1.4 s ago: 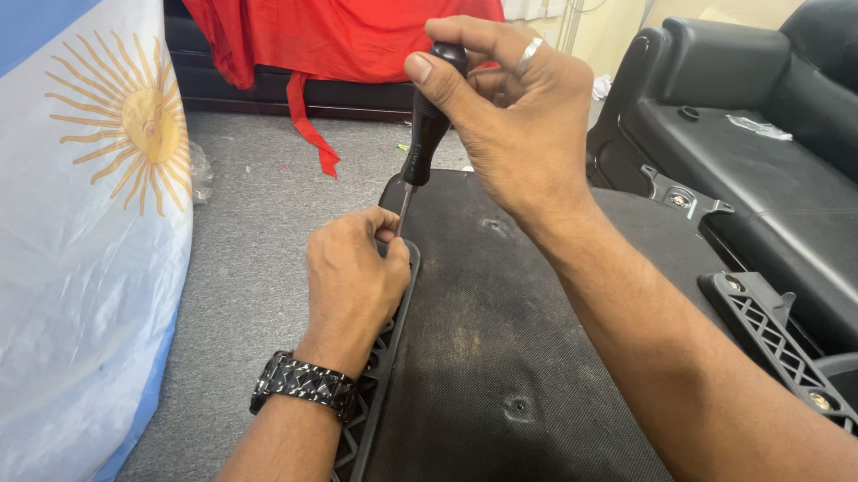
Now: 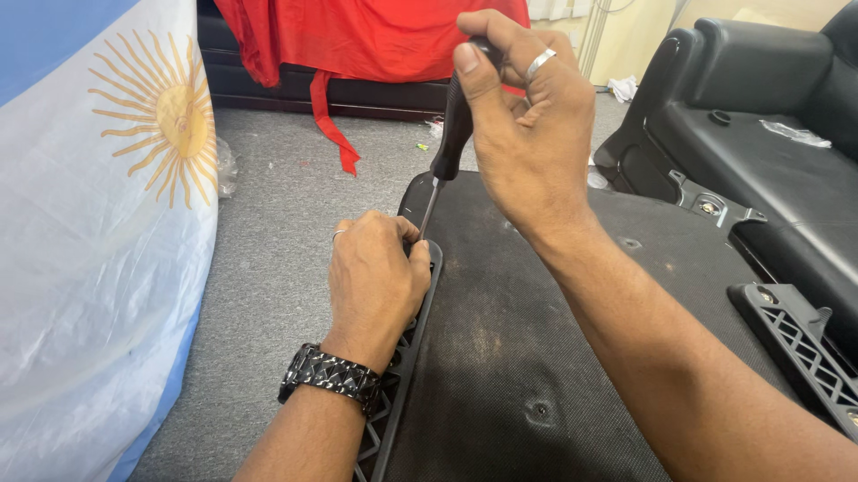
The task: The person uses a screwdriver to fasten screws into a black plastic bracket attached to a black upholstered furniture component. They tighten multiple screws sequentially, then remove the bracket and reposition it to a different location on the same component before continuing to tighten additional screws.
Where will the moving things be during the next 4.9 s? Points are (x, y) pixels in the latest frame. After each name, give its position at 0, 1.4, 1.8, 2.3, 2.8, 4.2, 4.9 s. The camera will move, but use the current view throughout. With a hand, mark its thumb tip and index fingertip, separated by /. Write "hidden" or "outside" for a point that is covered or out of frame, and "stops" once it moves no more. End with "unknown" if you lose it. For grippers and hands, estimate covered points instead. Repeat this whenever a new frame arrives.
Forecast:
right hand: (462, 55)/(464, 20) (480, 55)/(471, 24) (466, 49)/(450, 16) (442, 47)/(446, 58) (461, 46)/(467, 63) (469, 53)/(459, 22) (467, 75)/(473, 44)

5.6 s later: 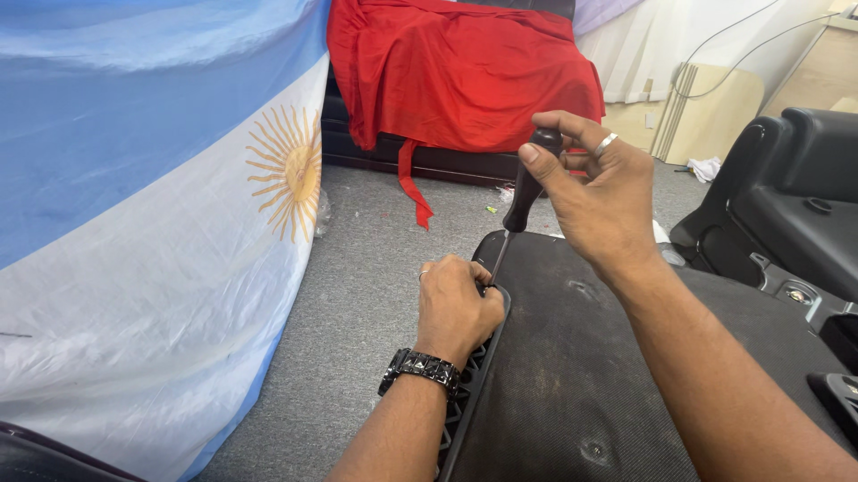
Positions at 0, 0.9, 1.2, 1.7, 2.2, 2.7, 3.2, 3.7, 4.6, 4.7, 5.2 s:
right hand: (527, 151)/(537, 123) (556, 144)/(551, 119) (538, 150)/(545, 121) (534, 142)/(539, 115) (523, 149)/(531, 129) (540, 145)/(532, 117) (552, 141)/(543, 119) (559, 133)/(547, 114) (539, 144)/(550, 118) (552, 135)/(551, 107) (547, 145)/(558, 122)

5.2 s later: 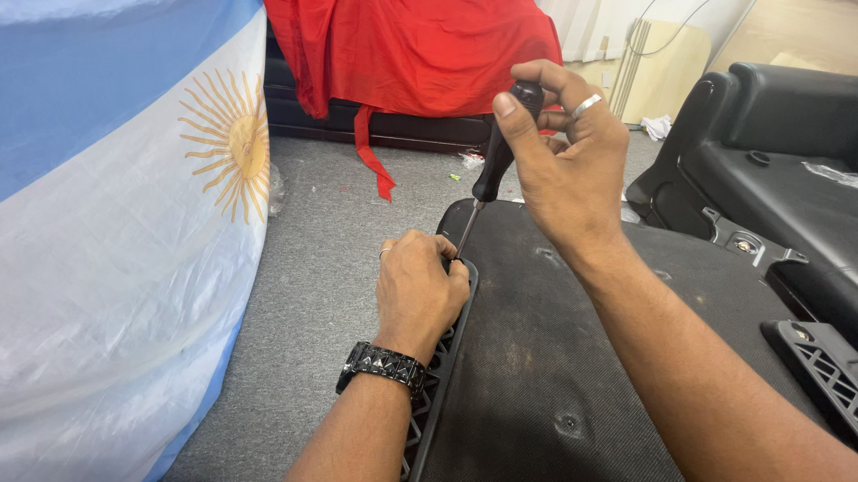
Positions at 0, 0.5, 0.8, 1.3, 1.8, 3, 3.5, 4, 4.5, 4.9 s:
right hand: (505, 108)/(516, 82) (536, 97)/(527, 70) (526, 102)/(533, 78) (524, 95)/(525, 76) (500, 99)/(511, 74) (507, 102)/(510, 74) (506, 105)/(515, 73) (512, 109)/(523, 78) (502, 108)/(516, 70) (501, 111)/(516, 71)

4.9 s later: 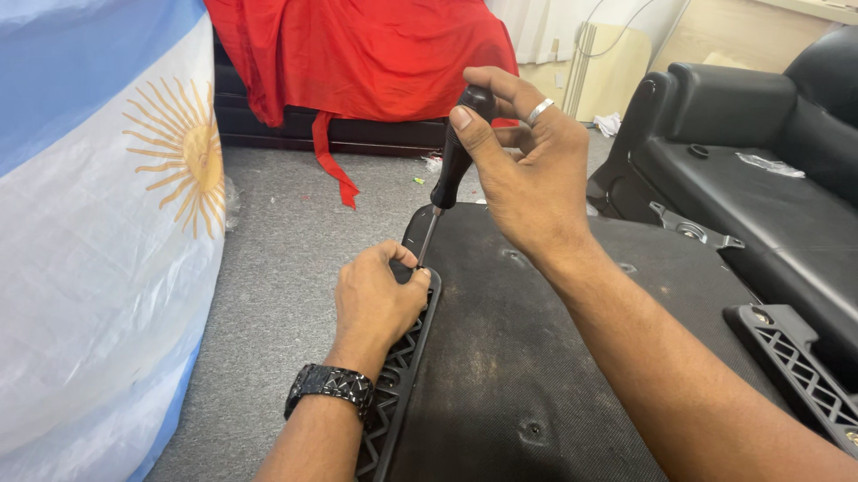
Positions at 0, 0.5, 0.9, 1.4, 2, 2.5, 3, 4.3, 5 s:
right hand: (455, 118)/(469, 78) (454, 114)/(465, 72) (442, 122)/(453, 77) (457, 98)/(451, 71) (440, 108)/(449, 75) (451, 113)/(470, 82) (469, 120)/(478, 87) (474, 119)/(478, 87) (488, 110)/(483, 82)

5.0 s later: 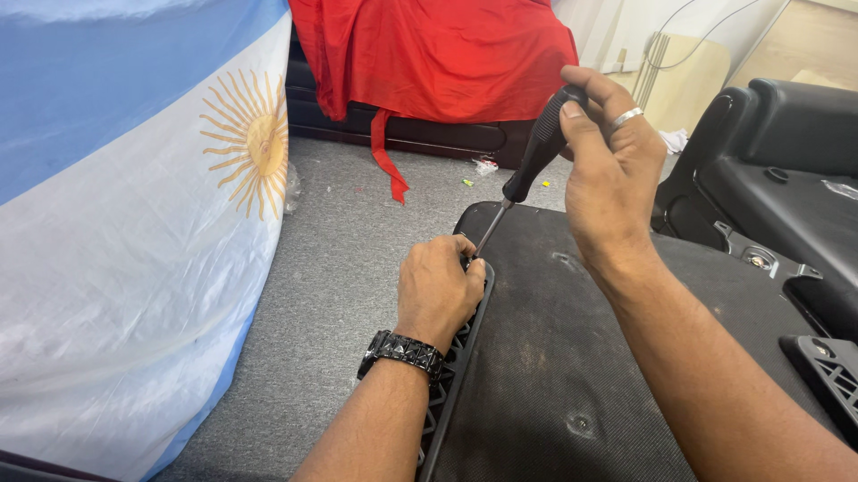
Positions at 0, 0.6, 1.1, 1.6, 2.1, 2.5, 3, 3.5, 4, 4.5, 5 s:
black-handled screwdriver: (528, 169) (529, 167) (527, 164) (597, 153) (598, 274) (571, 288) (580, 289) (599, 288) (594, 300) (625, 324) outside
black plastic lattice armrest bracket: (449, 372) (449, 372) (449, 372) (449, 372) (449, 372) (449, 372) (449, 372) (437, 356) (445, 356) (433, 338) (416, 342)
silver screw: (472, 260) (473, 259) (476, 258) (485, 249) (493, 240) (499, 234) (512, 230) (534, 234) (522, 276) (549, 265) (777, 326)
left hand: (479, 264)/(473, 256) (481, 261)/(476, 251) (477, 266)/(475, 258) (476, 252)/(469, 252) (465, 242)/(456, 225) (500, 234)/(493, 232) (496, 237)/(496, 234) (500, 299)/(437, 228) (498, 290)/(452, 233) (485, 277)/(447, 234) (474, 284)/(435, 244)
right hand: (567, 103)/(563, 76) (553, 109)/(565, 77) (549, 112)/(568, 55) (636, 104)/(688, 58) (547, 220)/(539, 208) (500, 250)/(497, 252) (509, 245)/(512, 254) (530, 251)/(540, 255) (519, 290)/(524, 290) (555, 278)/(546, 288) (782, 347)/(772, 349)

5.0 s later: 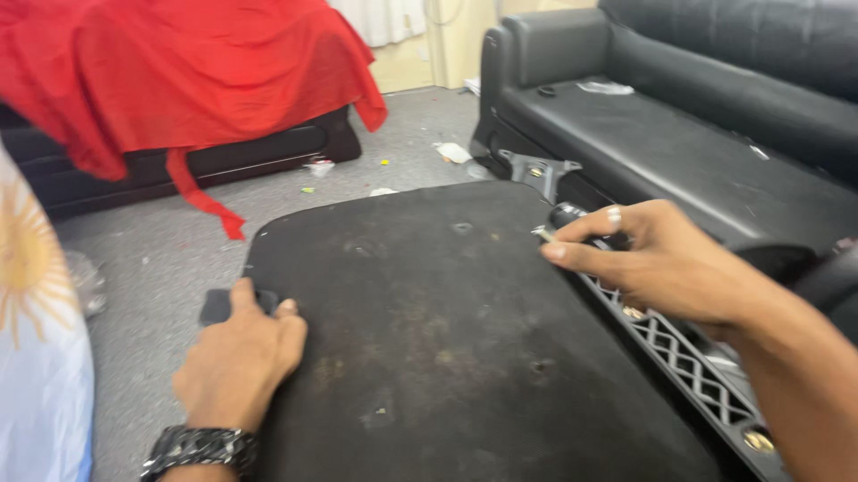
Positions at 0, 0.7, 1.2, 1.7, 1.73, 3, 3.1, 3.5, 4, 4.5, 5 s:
black-handled screwdriver: (637, 274) (782, 469) (836, 430) (604, 295) (584, 294) (373, 311) (375, 311) (379, 311) (383, 305) (371, 301) (371, 303)
black plastic lattice armrest bracket: (214, 408) (233, 374) (221, 386) (192, 409) (190, 410) (227, 403) (224, 406) (173, 420) (93, 476) outside outside
left hand: (288, 307)/(238, 281) (303, 287)/(248, 288) (293, 293)/(236, 297) (283, 293)/(216, 289) (282, 294)/(213, 289) (287, 359)/(233, 401) (283, 365)/(251, 398) (221, 392)/(202, 407) (147, 474)/(131, 441) outside/(150, 454) outside
right hand: (547, 254)/(552, 255) (734, 434)/(741, 416) (763, 402)/(758, 383) (553, 230)/(533, 220) (533, 232)/(513, 223) (344, 253)/(342, 223) (346, 253)/(344, 223) (350, 254)/(347, 223) (350, 250)/(347, 220) (336, 247)/(334, 217) (336, 251)/(336, 221)

